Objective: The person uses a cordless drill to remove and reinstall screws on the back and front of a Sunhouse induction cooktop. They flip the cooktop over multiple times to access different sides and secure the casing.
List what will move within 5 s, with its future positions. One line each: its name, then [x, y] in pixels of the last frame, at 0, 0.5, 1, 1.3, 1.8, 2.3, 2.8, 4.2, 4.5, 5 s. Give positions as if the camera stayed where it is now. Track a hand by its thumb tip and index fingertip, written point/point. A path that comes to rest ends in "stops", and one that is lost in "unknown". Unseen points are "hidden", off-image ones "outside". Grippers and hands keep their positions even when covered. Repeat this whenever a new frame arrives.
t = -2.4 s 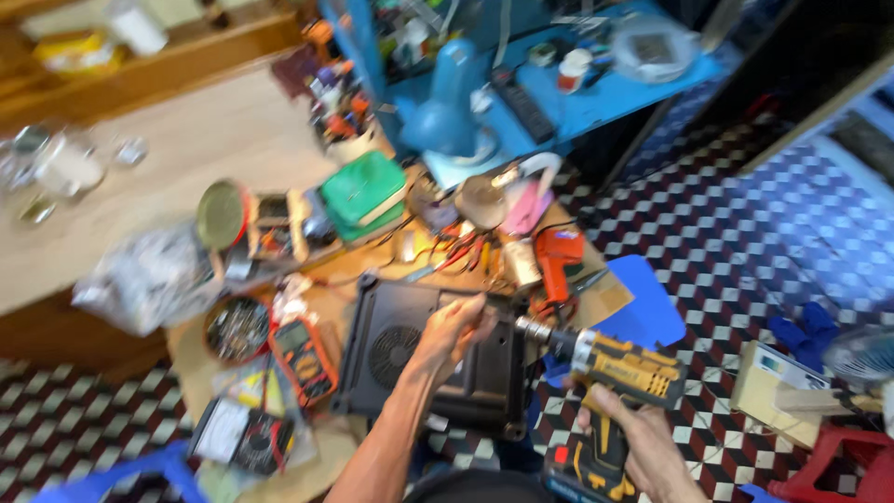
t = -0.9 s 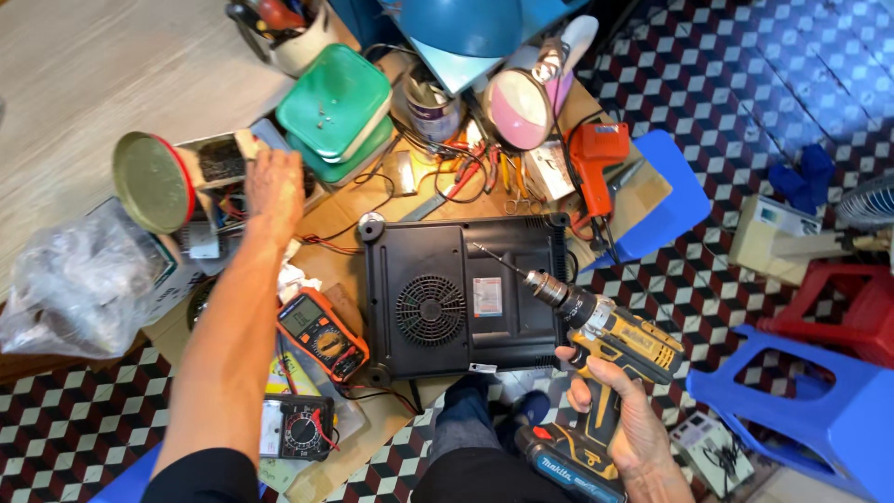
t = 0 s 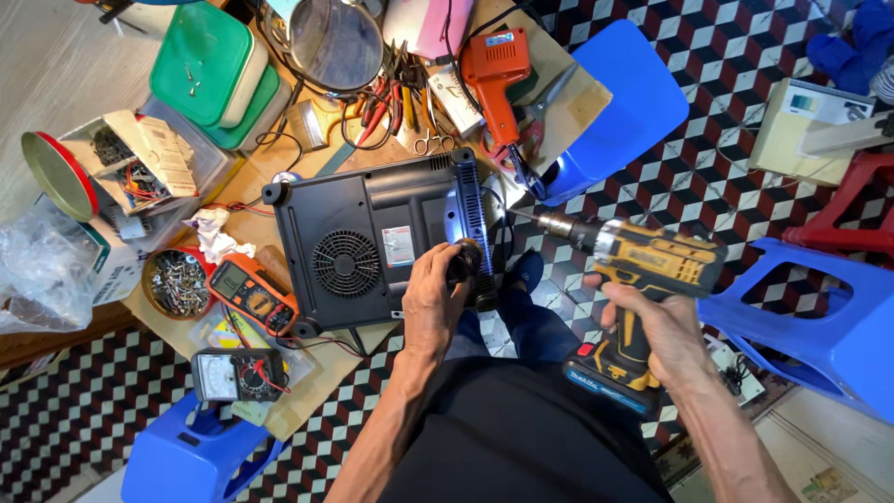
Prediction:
yellow and black cordless drill: [643, 272] [611, 260] [597, 251] [585, 250] [565, 249] [535, 242] [517, 229] [480, 202] [482, 209] [484, 209]
small black flashlight: [462, 260] [468, 240] [462, 240] [461, 238] [455, 238] [441, 243] [381, 240] [403, 253] [415, 246] [406, 221]
left hand: [465, 288]/[455, 249] [475, 262]/[456, 224] [469, 264]/[450, 226] [469, 260]/[452, 222] [466, 261]/[447, 220] [463, 259]/[440, 224] [407, 239]/[373, 221] [430, 256]/[392, 233] [433, 254]/[402, 224] [433, 227]/[398, 203]
right hand: [610, 290]/[606, 270] [582, 283]/[578, 269] [579, 277]/[580, 262] [570, 278]/[571, 265] [556, 280]/[562, 271] [545, 268]/[545, 245] [523, 260]/[526, 234] [510, 234]/[510, 208] [510, 243]/[503, 211] [494, 250]/[501, 220]

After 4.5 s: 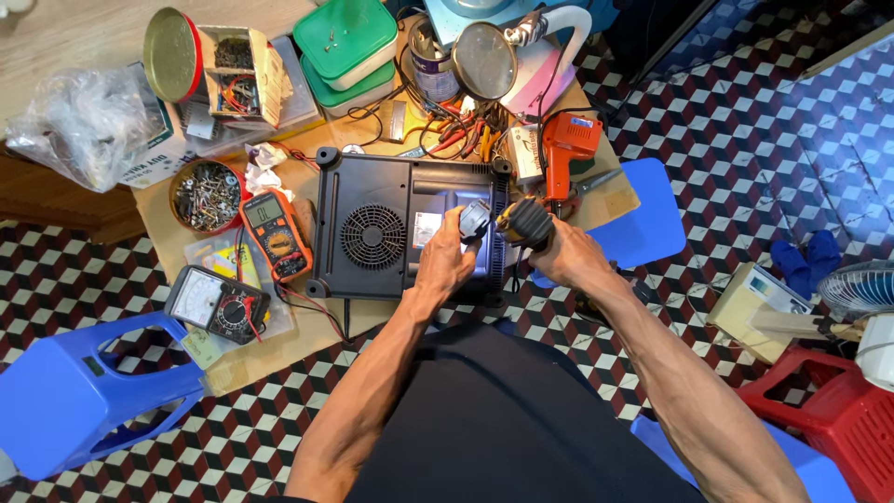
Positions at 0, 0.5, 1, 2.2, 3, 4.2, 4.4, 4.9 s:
yellow and black cordless drill: [527, 226] [530, 226] [545, 233] [539, 235] [535, 224] [532, 223] [529, 223] [550, 219]
small black flashlight: [474, 221] [474, 203] [483, 206] [480, 204] [475, 202] [463, 201] [464, 205] [443, 227]
left hand: [473, 243]/[464, 207] [483, 223]/[466, 192] [488, 227]/[474, 188] [486, 221]/[471, 188] [481, 221]/[465, 188] [472, 220]/[453, 192] [472, 224]/[450, 193] [454, 243]/[430, 220]
right hand: [539, 261]/[541, 237] [526, 259]/[537, 242] [536, 263]/[546, 250] [567, 258]/[525, 220] [552, 248]/[532, 202] [555, 233]/[525, 210] [552, 234]/[521, 209] [568, 222]/[534, 194]

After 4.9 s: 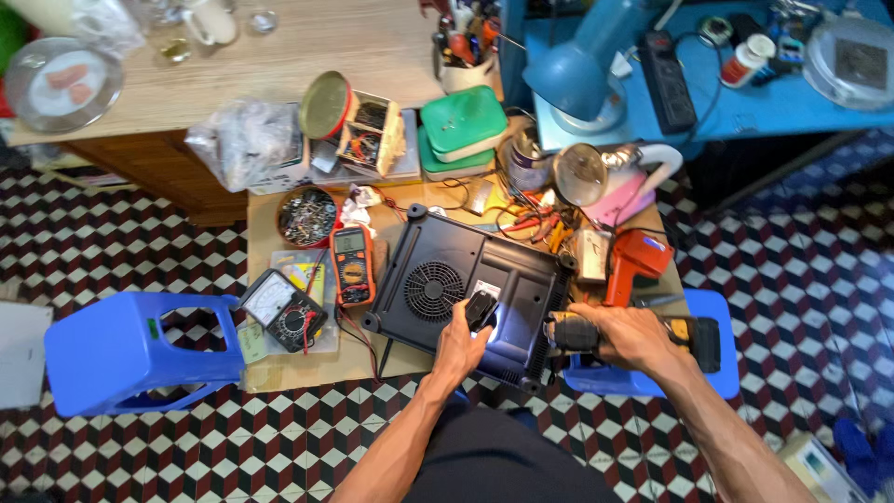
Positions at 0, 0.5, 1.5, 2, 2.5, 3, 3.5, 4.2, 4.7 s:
yellow and black cordless drill: [584, 333] [574, 274] [523, 328] [526, 335] [516, 323] [506, 305] [504, 298] [507, 395] [462, 389]
small black flashlight: [479, 309] [432, 243] [469, 116] [463, 118] [458, 109] [454, 124] [454, 124] hidden hidden
small metal screw: hidden hidden hidden hidden hidden hidden [413, 147] [396, 334] [377, 330]
left hand: [487, 327]/[470, 299] [437, 252]/[418, 233] [463, 130]/[457, 102] [460, 132]/[454, 102] [456, 118]/[450, 91] [419, 156]/[418, 137] [412, 153]/[407, 154] [377, 328]/[389, 330] [364, 324]/[375, 326]
right hand: [601, 340]/[574, 305] [539, 296]/[555, 271] [486, 338]/[513, 321] [492, 342]/[519, 332] [476, 332]/[506, 315] [466, 311]/[489, 305] [469, 305]/[482, 298] [490, 433]/[478, 409] [450, 426]/[432, 394]

